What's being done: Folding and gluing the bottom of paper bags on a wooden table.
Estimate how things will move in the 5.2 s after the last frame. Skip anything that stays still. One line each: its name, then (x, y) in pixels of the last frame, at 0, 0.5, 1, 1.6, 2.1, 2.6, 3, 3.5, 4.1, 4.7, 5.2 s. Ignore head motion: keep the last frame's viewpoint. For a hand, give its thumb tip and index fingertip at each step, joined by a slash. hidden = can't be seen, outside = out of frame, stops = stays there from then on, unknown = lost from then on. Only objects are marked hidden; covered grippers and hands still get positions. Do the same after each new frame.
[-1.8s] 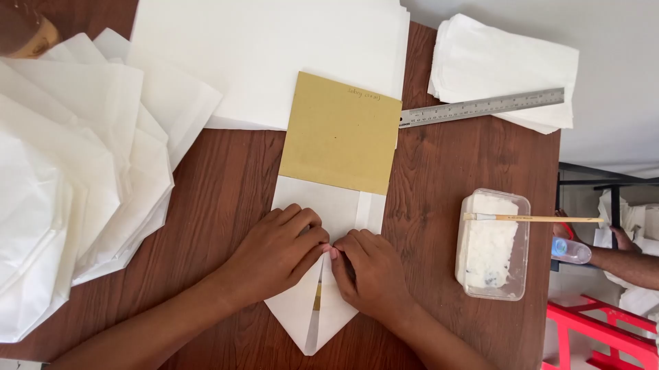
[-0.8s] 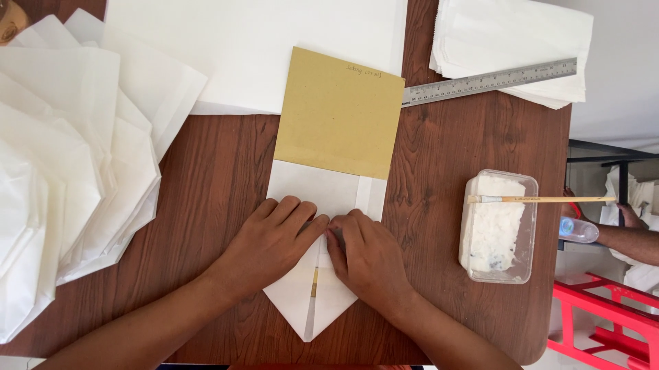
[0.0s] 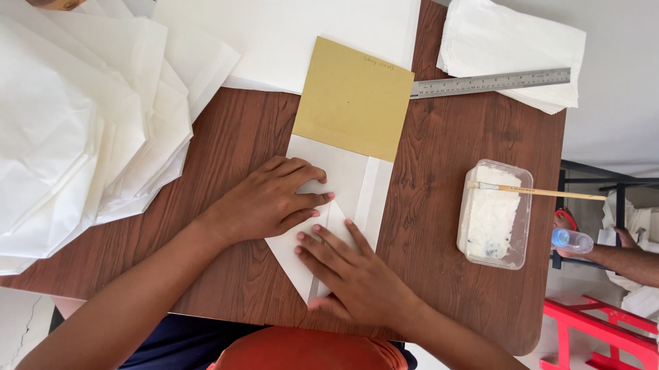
white paper bag: (332, 211) (328, 213) (334, 215) (339, 217) (332, 196) (336, 193) (333, 195) (333, 211) stops
wooden glue brush: (536, 191) (536, 191) (536, 191) (537, 192) (651, 238) (649, 249) (625, 234) (610, 223) (448, 253) (439, 245) (373, 280)
left hand: (316, 211)/(327, 201) (312, 209)/(332, 204) (314, 232)/(337, 201) (318, 232)/(348, 197) (319, 239)/(334, 183) (320, 212)/(338, 179) (319, 222)/(337, 185) (315, 223)/(337, 201) (314, 245)/(336, 207) (311, 246)/(332, 205) (307, 255)/(333, 206)
right hand: (305, 306)/(296, 250) outside/(290, 309) (559, 265)/(546, 255) (579, 187)/(544, 189) outside/(621, 227) (657, 246)/(611, 239) (635, 229)/(592, 224) (631, 219)/(632, 223) (466, 262)/(456, 253) (434, 246)/(429, 245) (389, 312)/(402, 299)

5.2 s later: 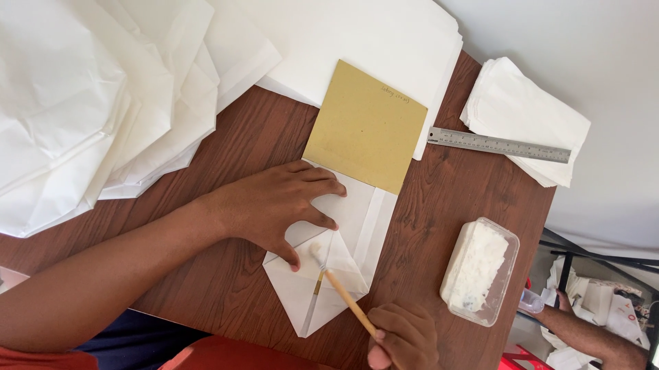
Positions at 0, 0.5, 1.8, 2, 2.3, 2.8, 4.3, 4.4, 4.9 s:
wooden glue brush: (362, 317) (381, 309) (464, 327) (456, 286) (458, 301) (453, 321) (456, 287) (464, 302) (471, 310)
left hand: (296, 273)/(332, 228) (293, 273)/(333, 228) (296, 271)/(333, 228) (296, 272)/(334, 229) (296, 272)/(336, 223) (295, 272)/(337, 219) (297, 273)/(340, 213) stops
right hand: (376, 356)/(383, 339) (389, 339)/(398, 334) (453, 318)/(434, 306) (462, 282)/(444, 287) (448, 287)/(434, 284) (449, 315)/(436, 303) (450, 277)/(436, 273) (457, 294)/(441, 284) (470, 308)/(447, 297)

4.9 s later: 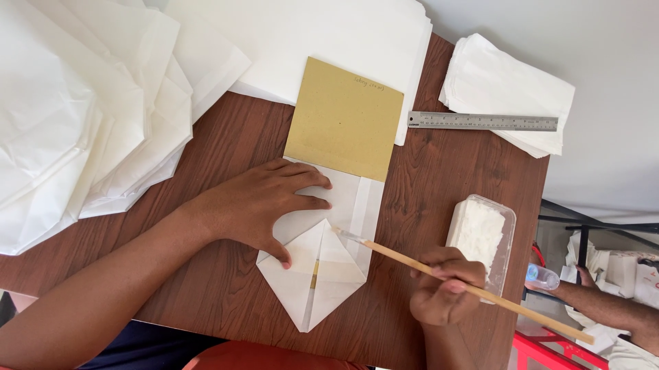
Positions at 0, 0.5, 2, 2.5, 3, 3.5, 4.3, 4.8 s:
wooden glue brush: (461, 285) (445, 246) (519, 234) (501, 235) stops
left hand: (289, 270)/(325, 207) (289, 269)/(325, 207) (287, 255)/(291, 238) (289, 245)/(280, 247) (296, 249)/(288, 249) (298, 246)/(290, 245) (299, 243)/(297, 245) (294, 247)/(295, 252)
right hand: (460, 283)/(439, 275) (446, 240)/(430, 245) (541, 219)/(539, 234) (525, 217)/(529, 258) (606, 244)/(595, 267) (345, 250)/(353, 244) (339, 254)/(342, 253) (340, 259)/(337, 256)

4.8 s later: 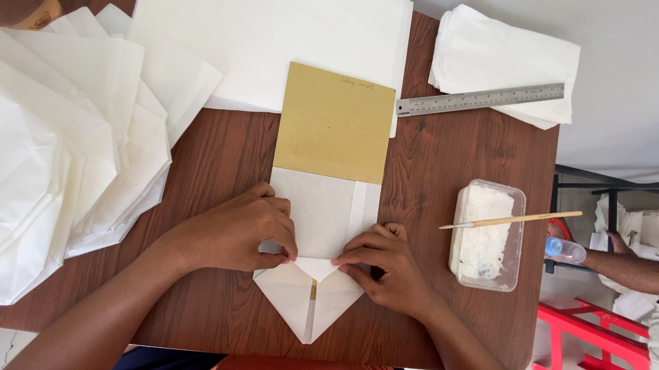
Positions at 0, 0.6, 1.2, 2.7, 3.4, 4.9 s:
white paper bag: (319, 243) (319, 243) (319, 243) (319, 247) (322, 255) (333, 267)
yellow-brown cardboard template: (335, 123) (335, 123) (335, 123) (335, 123) (335, 123) (345, 114)
left hand: (288, 262)/(290, 267) (279, 260)/(288, 265) (283, 260)/(291, 268) (306, 289)/(293, 267) (298, 185)/(276, 142) (294, 239)/(313, 239)
right hand: (338, 267)/(333, 265) (319, 278)/(317, 285) (322, 280)/(322, 273) (339, 261)/(340, 245) (361, 282)/(337, 285) (384, 252)/(394, 227)

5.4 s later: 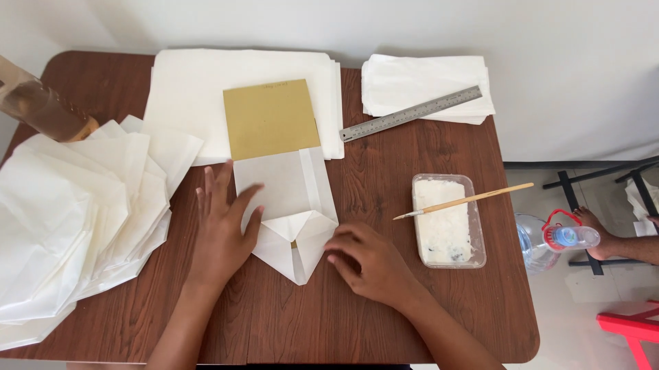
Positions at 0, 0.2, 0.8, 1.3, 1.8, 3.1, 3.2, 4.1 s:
white paper bag: (288, 208) (286, 208) (283, 213) (281, 224) stops
yellow-brown cardboard template: (271, 119) (271, 118) (261, 135) stops
left hand: (261, 212)/(261, 191) (272, 268)/(278, 246) (271, 279)/(273, 265) (259, 279)/(271, 276) (255, 283)/(259, 282) (278, 282)/(273, 284) (277, 280)/(274, 281) (281, 265)/(274, 271)
right hand: (330, 255)/(326, 243) (317, 269)/(315, 265) (312, 269)/(312, 275) (315, 268)/(312, 269) (317, 271)/(313, 273) (305, 283)/(303, 277) (305, 281)/(305, 272) (299, 266)/(306, 265)

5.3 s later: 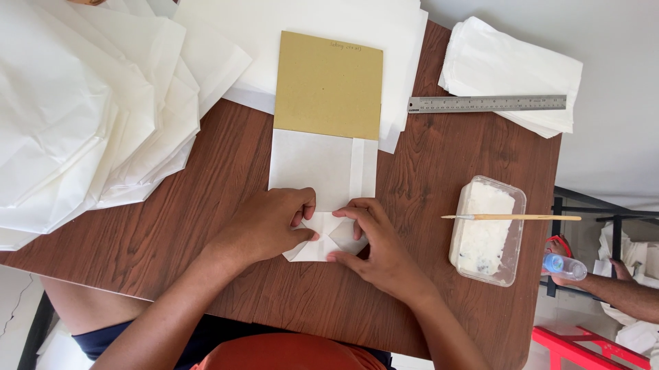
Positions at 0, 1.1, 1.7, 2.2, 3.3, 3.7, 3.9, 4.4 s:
left hand: (310, 234)/(306, 225) (292, 245)/(302, 245) (291, 255)/(306, 234) (295, 277)/(295, 268) (317, 272)/(321, 283) (334, 265)/(344, 264) (333, 271)/(342, 272) (322, 273)/(325, 275)
right hand: (332, 256)/(335, 217) (329, 239)/(336, 215) (332, 240)/(332, 219) (322, 275)/(332, 272) (353, 251)/(356, 254) (355, 250)/(362, 257) (354, 251)/(358, 257) (355, 257)/(358, 262)

